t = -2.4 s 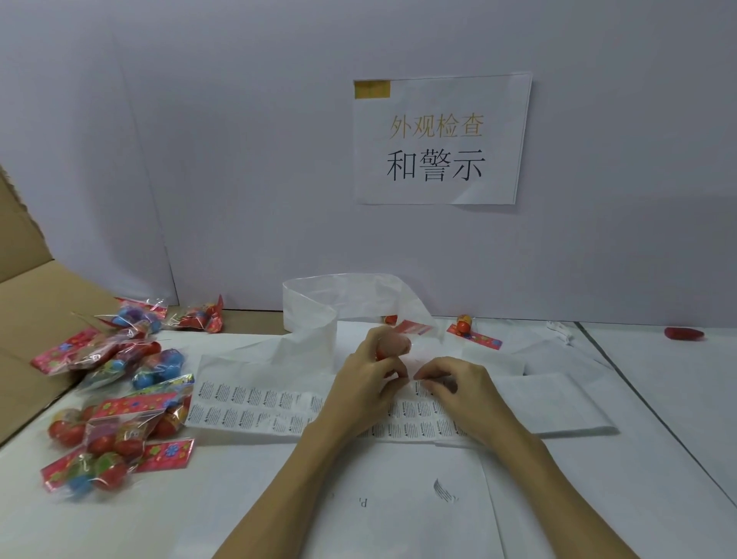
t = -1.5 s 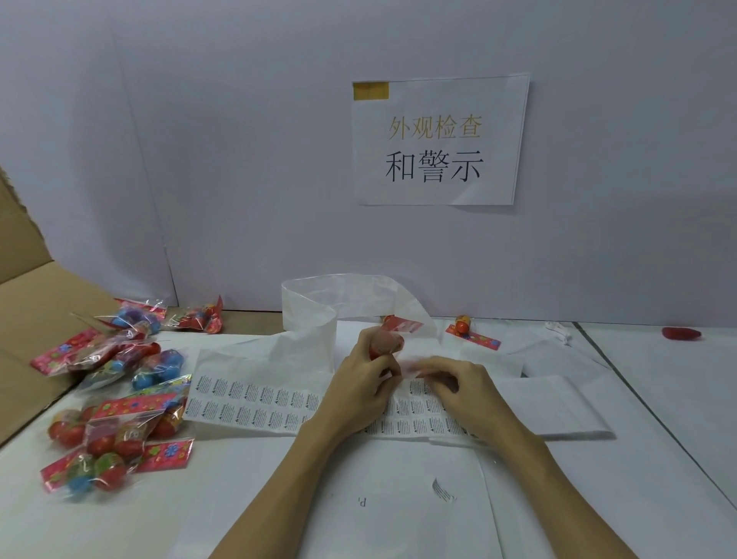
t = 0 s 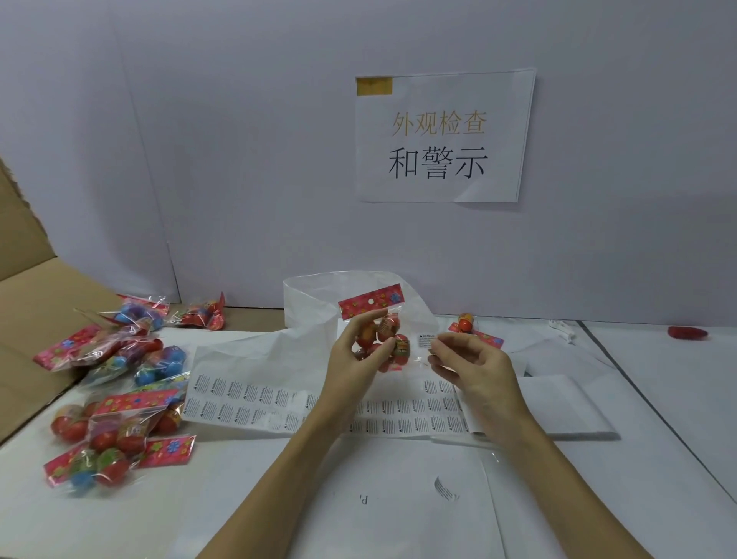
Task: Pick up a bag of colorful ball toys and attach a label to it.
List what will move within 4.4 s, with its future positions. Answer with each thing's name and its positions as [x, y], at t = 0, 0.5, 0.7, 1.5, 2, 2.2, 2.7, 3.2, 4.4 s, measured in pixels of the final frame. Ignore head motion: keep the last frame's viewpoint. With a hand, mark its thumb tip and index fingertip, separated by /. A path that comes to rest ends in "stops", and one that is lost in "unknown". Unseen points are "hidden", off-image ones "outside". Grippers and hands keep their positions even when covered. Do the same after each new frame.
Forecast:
clear bag of colorful balls with red header: [380, 331] [390, 333] [390, 332] [395, 328] [395, 328] [395, 328] [386, 334] [412, 359] [407, 328]
small white printed label: [426, 341] [413, 350] [412, 352] [416, 347] [418, 351] [419, 350] [408, 351] [416, 393] [412, 346]
left hand: [395, 339]/[389, 310] [397, 349]/[396, 312] [402, 341]/[396, 310] [413, 344]/[395, 304] [415, 345]/[392, 298] [415, 346]/[356, 285] [376, 325]/[379, 323] [415, 340]/[408, 330] [376, 332]/[388, 335]
right hand: [435, 344]/[435, 337] [423, 351]/[425, 348] [420, 352]/[423, 348] [425, 343]/[415, 344] [423, 344]/[414, 340] [428, 345]/[414, 340] [418, 358]/[413, 352] [425, 341]/[418, 334] [416, 348]/[412, 343]

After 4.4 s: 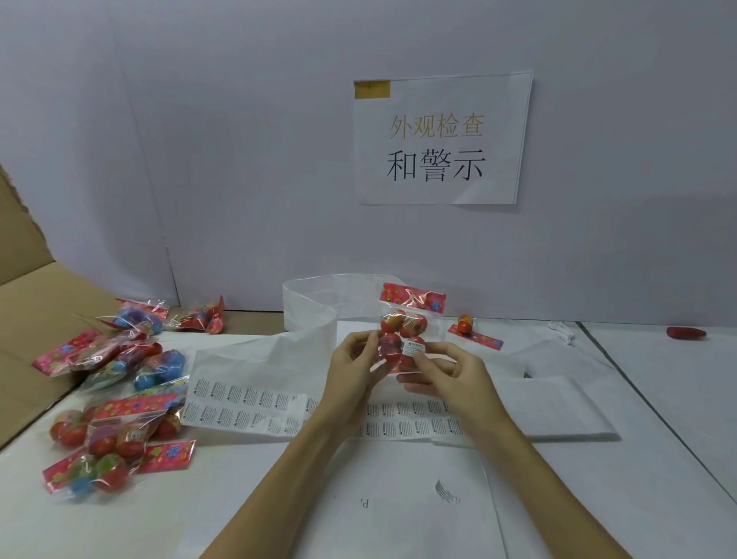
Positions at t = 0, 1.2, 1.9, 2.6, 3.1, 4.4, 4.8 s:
clear bag of colorful balls with red header: [407, 331] [385, 331] [396, 337] [494, 324] hidden hidden hidden
left hand: [376, 334]/[388, 338] [380, 320]/[394, 323] [399, 333]/[393, 316] [412, 341]/[416, 314] [404, 337]/[419, 354] [253, 318]/[234, 324] [254, 300]/[251, 299]
right hand: [416, 351]/[412, 346] [407, 365]/[401, 346] [417, 355]/[411, 354] [530, 316]/[521, 340] [560, 321]/[539, 317] [402, 375]/[395, 375] [403, 375]/[395, 376]

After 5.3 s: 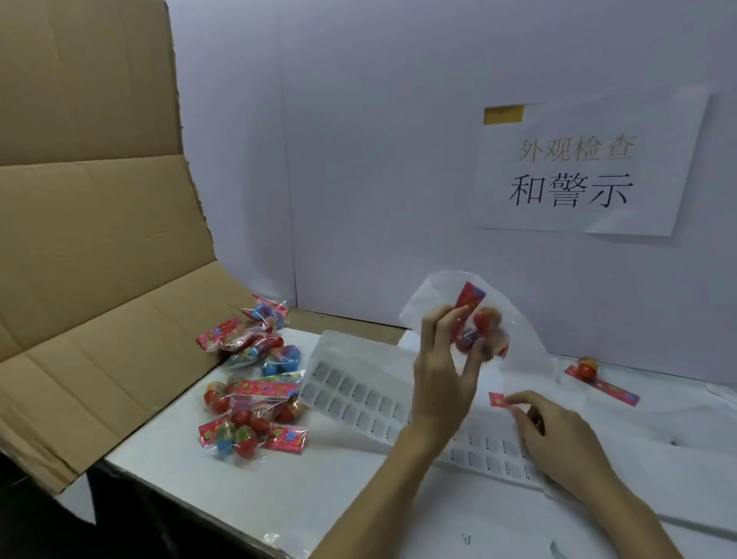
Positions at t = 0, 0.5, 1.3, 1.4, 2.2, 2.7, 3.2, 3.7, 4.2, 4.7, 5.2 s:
clear bag of colorful balls with red header: [479, 325] [525, 377] [522, 402] [522, 402] [509, 410] [519, 390] [512, 398] [520, 390] [524, 399] [540, 371] [520, 362]
left hand: [478, 340]/[458, 307] [518, 380]/[475, 326] [488, 364]/[488, 368] [487, 363]/[486, 366] [489, 358]/[493, 365] [474, 355]/[479, 361] [483, 352]/[489, 359] [482, 347]/[500, 337] [494, 368]/[487, 349] [510, 365]/[518, 359] [495, 356]/[495, 354]
right hand: [514, 409]/[504, 400] [559, 361]/[525, 369] [545, 372]/[526, 377] [548, 371]/[527, 380] [538, 373]/[511, 391] [514, 389]/[514, 376] [523, 385]/[506, 403] [529, 382]/[516, 373] [533, 385]/[522, 374] [539, 373]/[519, 371] [526, 385]/[514, 358]

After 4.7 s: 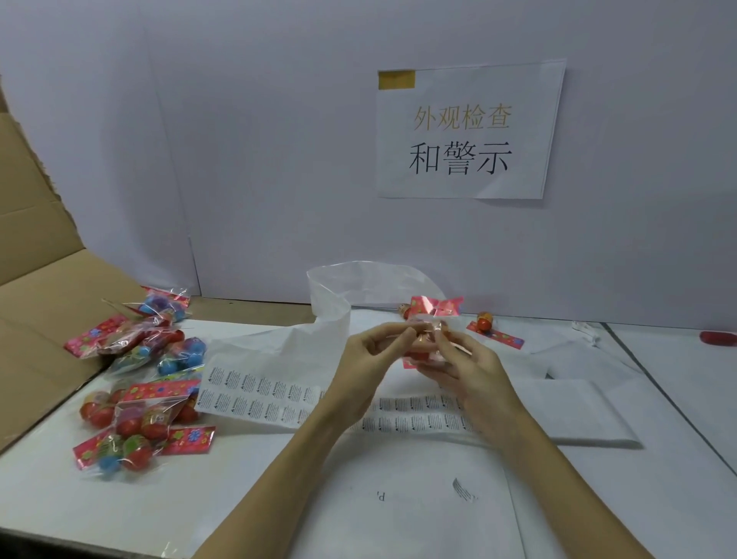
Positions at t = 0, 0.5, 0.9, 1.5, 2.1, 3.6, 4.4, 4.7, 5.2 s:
clear bag of colorful balls with red header: [430, 328] [411, 323] [413, 332] [413, 338] [404, 334] stops
left hand: [413, 327]/[420, 321] [400, 321]/[401, 319] [418, 342]/[422, 327] [433, 382]/[426, 371] [415, 367]/[414, 366] [418, 375]/[419, 370] [415, 375]/[414, 372] stops
right hand: [440, 331]/[424, 332] [428, 345]/[418, 321] [436, 336]/[428, 320] [440, 384]/[430, 374] [443, 380]/[428, 368] [433, 383]/[427, 373] [458, 378]/[430, 374] [462, 378]/[430, 380] [461, 379]/[427, 374]

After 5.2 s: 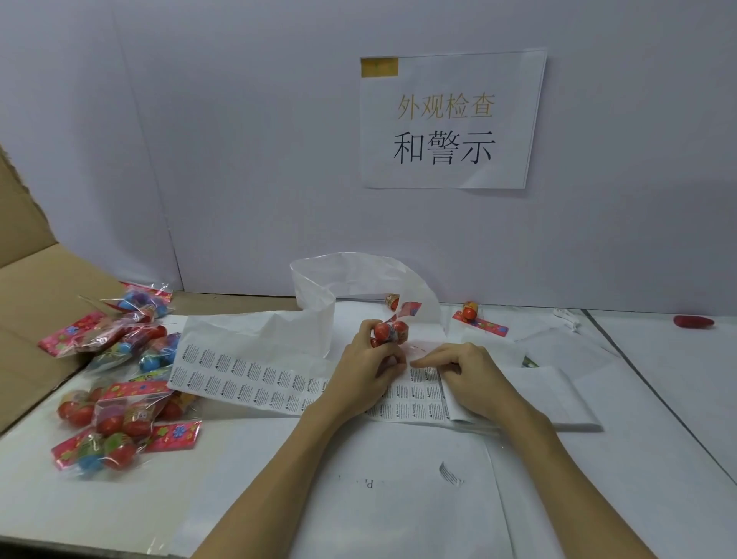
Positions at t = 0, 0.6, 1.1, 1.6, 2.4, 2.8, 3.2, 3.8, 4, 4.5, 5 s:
clear bag of colorful balls with red header: [393, 328] [391, 327] [391, 326] [399, 333] [395, 331] [391, 325] [372, 305] [386, 310] [389, 310] stops
small white printed label: hidden hidden hidden hidden hidden [422, 351] [441, 310] [411, 330] [407, 335] [410, 334] [414, 334]
left hand: [399, 364]/[400, 360] [401, 359]/[401, 360] [405, 362]/[403, 364] [405, 368]/[405, 367] [398, 362]/[401, 362] [403, 360]/[406, 358] [392, 325]/[370, 283] [385, 322]/[384, 285] [398, 330]/[386, 286] [413, 332]/[387, 284] [412, 334]/[391, 285]
right hand: [447, 367]/[413, 363] [412, 371]/[407, 361] [415, 372]/[411, 367] [418, 366]/[411, 361] [436, 361]/[426, 354] [424, 349]/[427, 346] [443, 316]/[444, 297] [418, 328]/[415, 324] [415, 330]/[414, 328] [414, 334]/[414, 331] [432, 314]/[429, 313]

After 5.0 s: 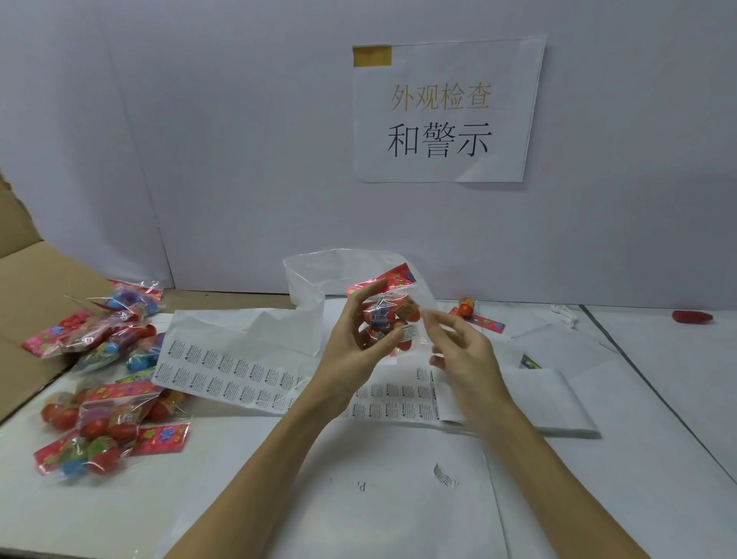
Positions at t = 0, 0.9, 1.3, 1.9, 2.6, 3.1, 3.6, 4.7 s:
clear bag of colorful balls with red header: [387, 309] [389, 311] [392, 348] [371, 315] [387, 337] [373, 312] [385, 314] [445, 306]
small white printed label: [408, 332] [409, 343] [409, 347] hidden hidden hidden hidden hidden
left hand: [406, 332]/[384, 282] [408, 329]/[390, 284] [376, 312]/[378, 316] [360, 301]/[363, 299] [359, 299]/[364, 306] [365, 312]/[361, 295] [357, 289]/[378, 285] [387, 307]/[401, 307]
right hand: [426, 311]/[424, 310] [408, 327]/[404, 325] [417, 330]/[411, 326] [401, 349]/[385, 315] [424, 319]/[408, 333] [389, 350]/[381, 310] [426, 323]/[393, 339] [429, 324]/[445, 297]

